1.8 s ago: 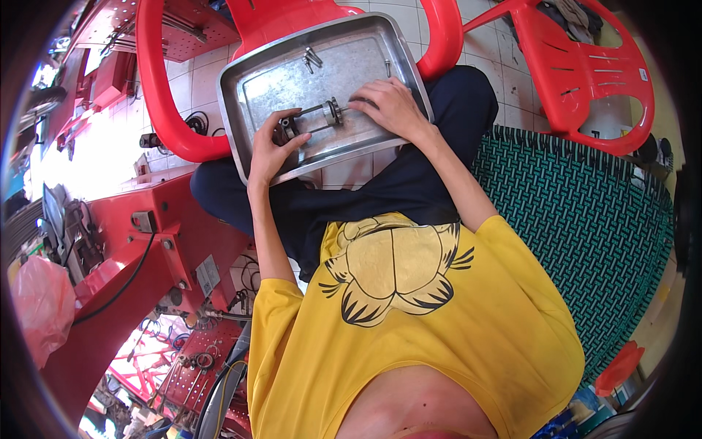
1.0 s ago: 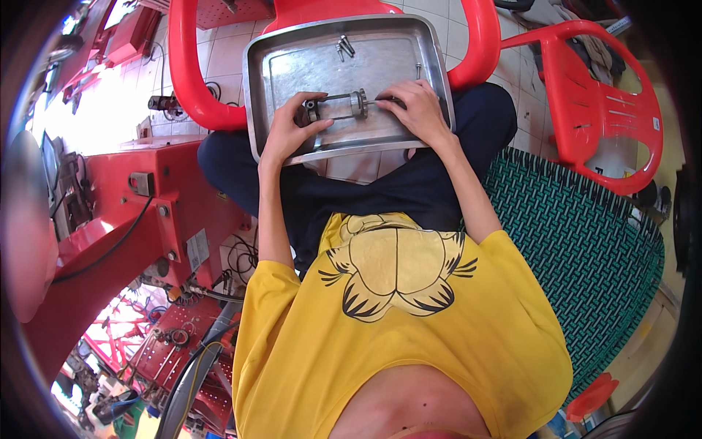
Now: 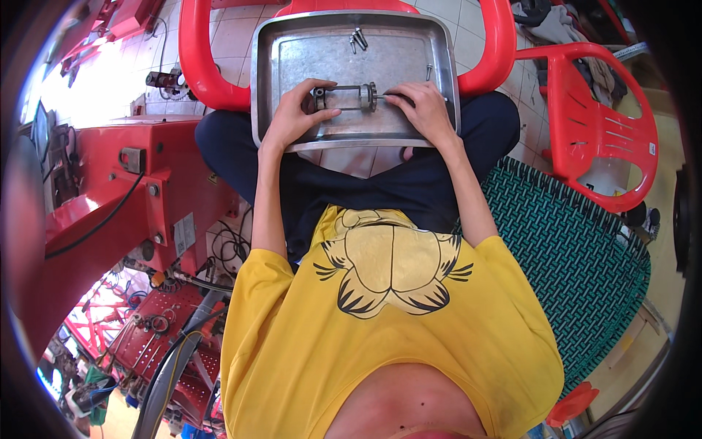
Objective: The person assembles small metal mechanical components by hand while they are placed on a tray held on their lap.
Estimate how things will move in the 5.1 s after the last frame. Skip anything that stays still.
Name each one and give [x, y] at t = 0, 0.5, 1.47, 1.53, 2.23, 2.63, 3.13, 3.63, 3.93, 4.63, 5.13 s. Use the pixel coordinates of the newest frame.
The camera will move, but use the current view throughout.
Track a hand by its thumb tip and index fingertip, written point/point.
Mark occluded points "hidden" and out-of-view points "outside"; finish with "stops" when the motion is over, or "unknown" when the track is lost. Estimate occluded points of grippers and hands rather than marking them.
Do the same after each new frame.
left hand: [337, 114]/[332, 85] [335, 113]/[332, 85] [337, 114]/[331, 85] [336, 108]/[327, 79] [329, 410]/[344, 350] [333, 422]/[340, 357] [323, 432]/[337, 401] [336, 109]/[313, 76] [334, 113]/[322, 85] [334, 117]/[322, 91] [327, 119]/[315, 93]

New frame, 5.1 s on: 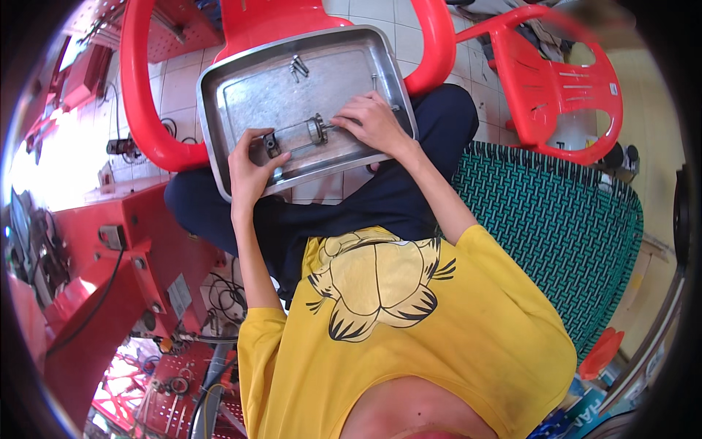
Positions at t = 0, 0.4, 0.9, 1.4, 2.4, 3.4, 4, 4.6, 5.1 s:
left hand: [287, 155]/[269, 132] [283, 154]/[266, 130] [280, 151]/[265, 129] [278, 151]/[265, 126] stops

